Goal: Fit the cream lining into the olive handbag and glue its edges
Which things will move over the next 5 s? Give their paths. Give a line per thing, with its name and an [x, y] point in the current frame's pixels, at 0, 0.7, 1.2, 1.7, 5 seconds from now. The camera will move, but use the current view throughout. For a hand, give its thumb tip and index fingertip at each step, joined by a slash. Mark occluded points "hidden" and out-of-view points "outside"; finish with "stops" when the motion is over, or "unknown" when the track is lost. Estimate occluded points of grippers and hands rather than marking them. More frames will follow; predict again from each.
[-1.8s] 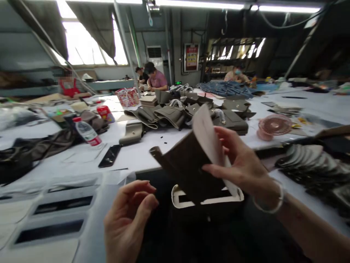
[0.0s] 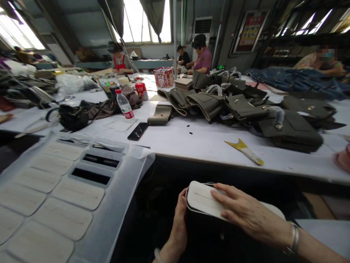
olive handbag: hidden [222, 228] [224, 228] [226, 229] [220, 211]
right hand: [222, 213]/[210, 194] [221, 215]/[209, 201] [215, 210]/[207, 207] [226, 192]/[224, 194] unknown

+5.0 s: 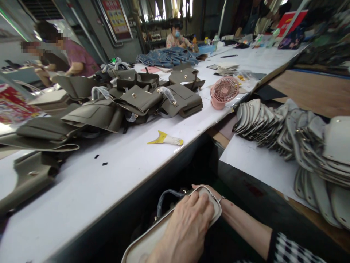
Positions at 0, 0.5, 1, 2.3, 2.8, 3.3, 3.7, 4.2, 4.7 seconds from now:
cream lining panel with olive backing: [170, 230] [167, 233] [169, 232] [183, 229] [181, 228] [183, 226] [184, 228] [173, 238] [167, 247]
olive handbag: [172, 235] [170, 236] [171, 237] [192, 243] [190, 243] [181, 234] [182, 234] [175, 249] [184, 252]
left hand: [204, 222]/[213, 208] [203, 220]/[216, 211] [202, 213]/[210, 210] [201, 188]/[206, 189] [198, 190]/[206, 191] [198, 191]/[205, 191] [198, 191]/[205, 192] [180, 191]/[186, 180] [124, 260]/[144, 235]

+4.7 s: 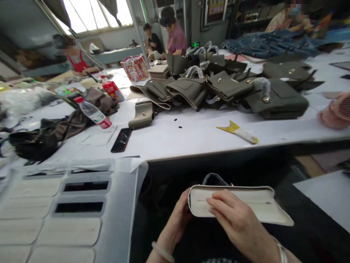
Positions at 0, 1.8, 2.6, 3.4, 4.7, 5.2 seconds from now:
cream lining panel with olive backing: [240, 205] [227, 205] [227, 204] [232, 207] [240, 200] [242, 200]
olive handbag: [232, 223] [232, 215] [232, 216] [233, 224] [226, 191] [227, 189]
left hand: [187, 192]/[195, 189] [187, 190]/[197, 191] [185, 192]/[195, 193] [188, 197]/[191, 187] [249, 189]/[258, 189] [252, 199]/[256, 188]
right hand: [214, 206]/[206, 206] [198, 206]/[186, 200] [204, 211]/[186, 205] [201, 212]/[190, 205] unknown

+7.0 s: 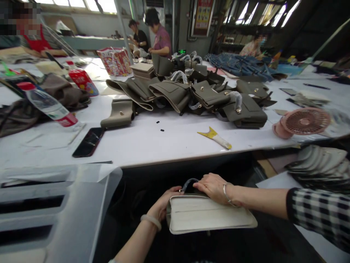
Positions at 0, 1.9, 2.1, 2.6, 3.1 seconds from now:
left hand: [185, 192]/[184, 189] [181, 189]/[184, 192] [182, 189]/[183, 191] [185, 196]/[185, 198] [193, 196]/[190, 203]
right hand: [194, 184]/[197, 192] [173, 194]/[178, 210] [173, 197]/[172, 203] [206, 195]/[198, 191] [203, 196]/[194, 194]

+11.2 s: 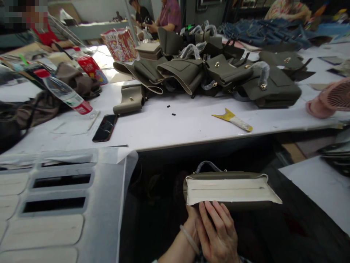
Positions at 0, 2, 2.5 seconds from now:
cream lining panel with olive backing: [231, 191] [234, 195] [222, 194]
olive handbag: [230, 206] [241, 208] [228, 205]
left hand: [197, 192]/[205, 192] [277, 212]/[283, 173] [318, 190]/[282, 207]

